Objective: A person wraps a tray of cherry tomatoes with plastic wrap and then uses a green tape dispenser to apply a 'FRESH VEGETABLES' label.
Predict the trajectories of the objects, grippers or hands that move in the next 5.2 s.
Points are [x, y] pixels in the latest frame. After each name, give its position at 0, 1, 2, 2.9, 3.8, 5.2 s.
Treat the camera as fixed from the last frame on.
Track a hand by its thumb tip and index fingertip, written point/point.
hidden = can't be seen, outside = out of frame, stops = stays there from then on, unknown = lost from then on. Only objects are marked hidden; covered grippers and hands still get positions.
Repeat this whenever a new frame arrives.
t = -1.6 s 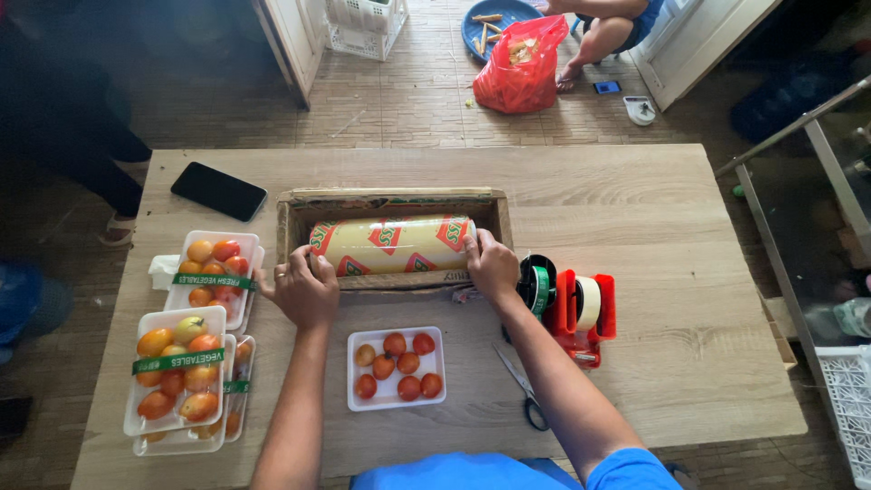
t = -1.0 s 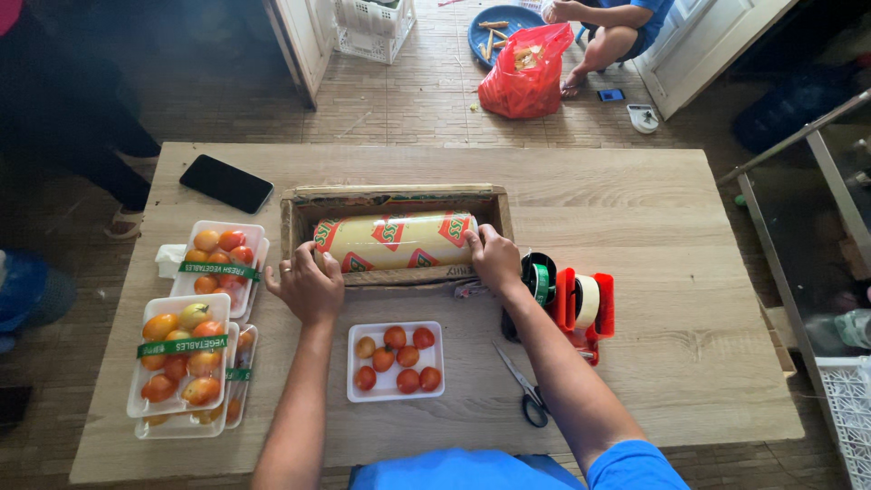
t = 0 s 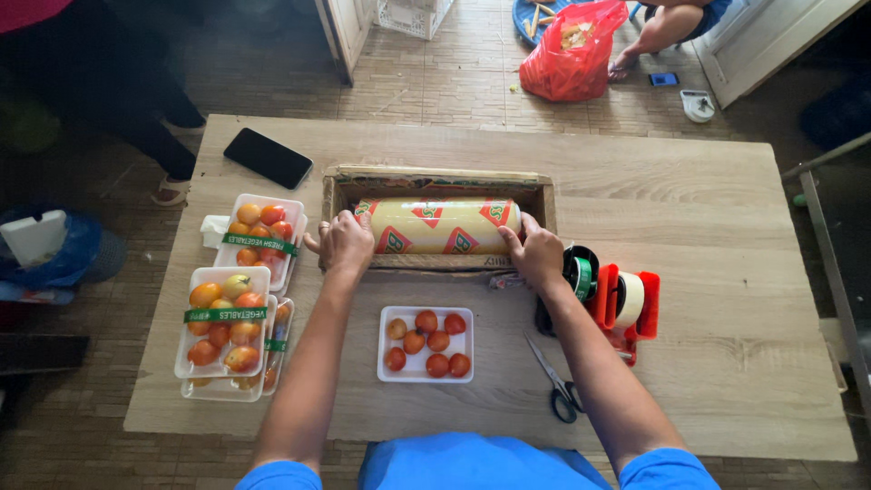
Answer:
left hand: [369, 218]/[353, 227] [519, 227]/[512, 217] [520, 235]/[522, 228] [528, 233]/[522, 225] [527, 247]/[521, 223] [468, 207]/[464, 208]
right hand: [501, 236]/[519, 221] [506, 249]/[518, 216] [508, 250]/[518, 214] [508, 252]/[517, 213] [519, 243]/[523, 216] [506, 229]/[506, 229]

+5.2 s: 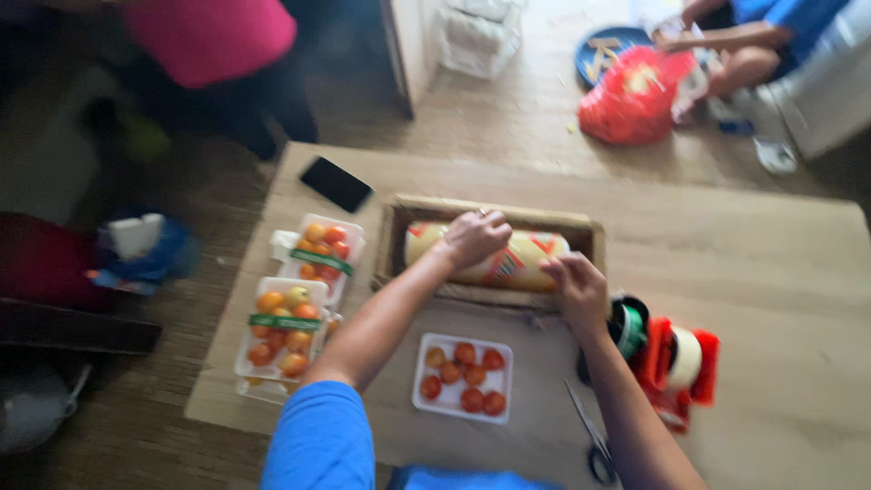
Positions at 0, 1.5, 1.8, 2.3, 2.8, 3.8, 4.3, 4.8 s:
roll of plastic wrap with yellow and red core: [487, 257] [486, 256] [486, 257] [485, 257] [493, 266] [490, 271] [483, 272] [469, 274]
left hand: [515, 244]/[511, 245] [448, 243]/[441, 237] [444, 260]/[441, 249] [423, 256]/[423, 254] [429, 236]/[444, 252] [563, 270]/[567, 275] [566, 266]/[555, 278] [556, 273]/[555, 286]
right hand: [551, 268]/[550, 269] [569, 274]/[566, 276] [574, 270]/[572, 272] [578, 265]/[575, 268] [634, 256]/[632, 260] [606, 251]/[608, 260] [462, 429]/[453, 436] [466, 424]/[469, 435]

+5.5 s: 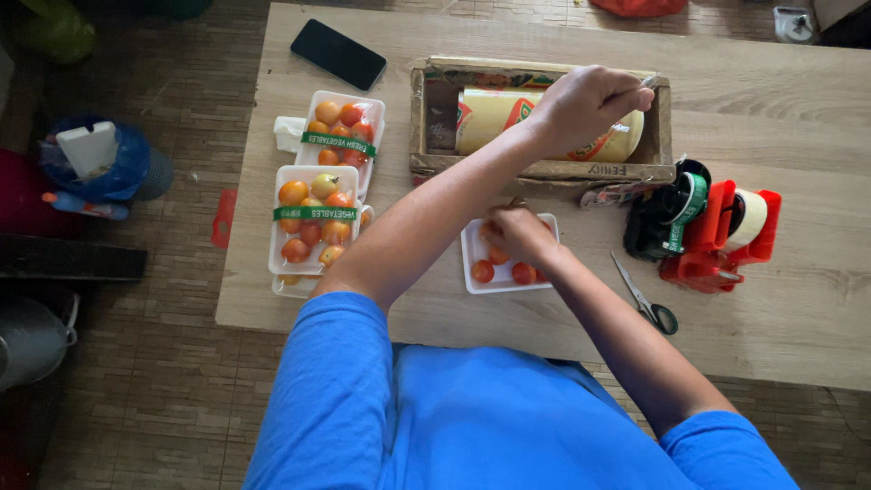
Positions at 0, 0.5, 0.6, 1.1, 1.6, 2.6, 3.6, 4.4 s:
white tray of cherry tomatoes without label: [506, 256] [507, 256] [507, 255] [511, 252] [507, 253] [510, 252] [517, 246] [555, 262]
left hand: [663, 99]/[653, 120] [663, 97]/[651, 118] [662, 95]/[649, 118] [658, 96]/[643, 117] [658, 103]/[645, 124] [657, 99]/[643, 120] [664, 120]/[634, 139] [669, 110]/[623, 124]
right hand: [486, 239]/[490, 238] [493, 247]/[494, 240] [488, 247]/[486, 238] [540, 227]/[541, 227] [490, 232]/[480, 226] [564, 207]/[569, 212] [521, 278]/[523, 271] [589, 280]/[588, 282]

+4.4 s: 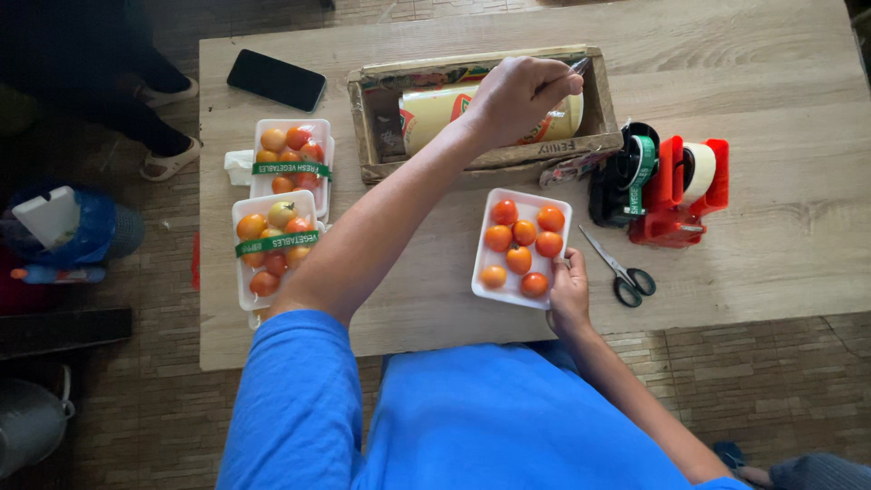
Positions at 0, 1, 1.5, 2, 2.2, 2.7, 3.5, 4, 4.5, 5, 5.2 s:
roll of plastic wrap with yellow and red core: [487, 117] [492, 110] [492, 107] [465, 108] [462, 109] [496, 90] [490, 110] stops
white tray of cherry tomatoes without label: [521, 248] [512, 203] [507, 198] [498, 212] [503, 233] [496, 180] [498, 178] [498, 183] [500, 192] [496, 200] [495, 197]
left hand: [587, 84]/[548, 105] [563, 85]/[562, 87] [569, 99]/[567, 98] [631, 90]/[635, 87] [658, 96]/[661, 91] [615, 353]/[594, 346] [514, 314]/[513, 313] [468, 287]/[455, 285] [467, 238]/[465, 241] [457, 192]/[475, 198] [407, 186]/[477, 194]
right hand: [558, 259]/[558, 261] [556, 206]/[550, 194] [549, 198]/[543, 186] [544, 187]/[538, 178] [531, 213]/[534, 200] [518, 215]/[518, 177] [542, 176]/[517, 173] [542, 185]/[524, 179] [544, 192]/[530, 181] [541, 204]/[529, 190] [540, 203]/[528, 188]

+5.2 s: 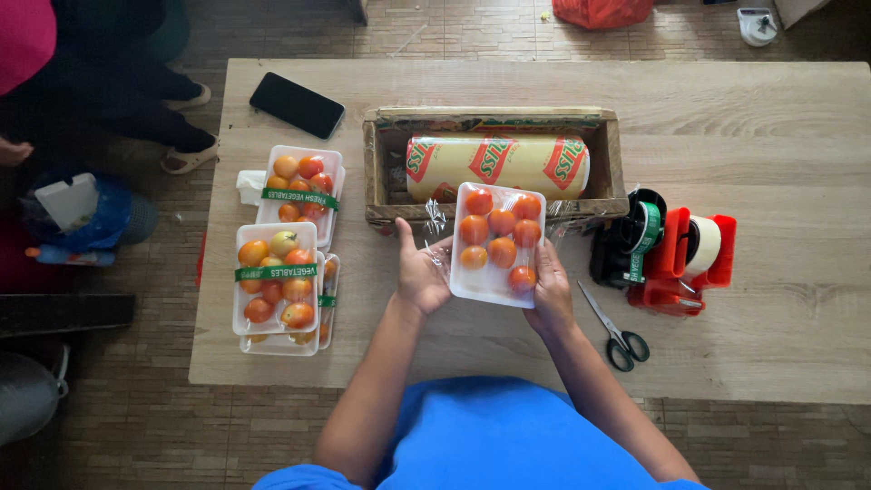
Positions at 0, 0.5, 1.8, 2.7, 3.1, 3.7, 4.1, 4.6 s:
white tray of cherry tomatoes without label: [497, 245] [500, 244] [500, 246] [500, 246] [505, 244] [502, 245] [503, 219] [504, 211]
left hand: [411, 225]/[480, 239] [472, 219]/[479, 245] [472, 225]/[477, 249] [472, 225]/[477, 248] [475, 227]/[479, 250] [484, 233]/[479, 246] [500, 222]/[489, 221] [509, 231]/[502, 210]
right hand: [542, 253]/[532, 236] [547, 251]/[519, 251] [503, 261]/[493, 249] [505, 270]/[495, 261] [523, 238]/[519, 230] [581, 222]/[526, 229] [582, 208]/[531, 212] [579, 201]/[535, 209]

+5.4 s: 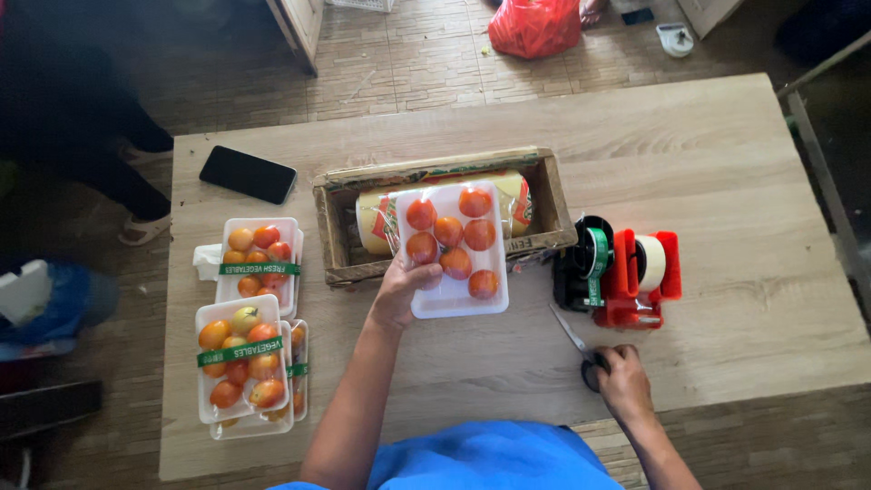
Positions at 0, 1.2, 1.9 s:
black-handled scissors: [585, 351] [541, 211] [489, 188]
right hand: [596, 374]/[596, 353] [560, 242]/[561, 207] [500, 235]/[496, 204]

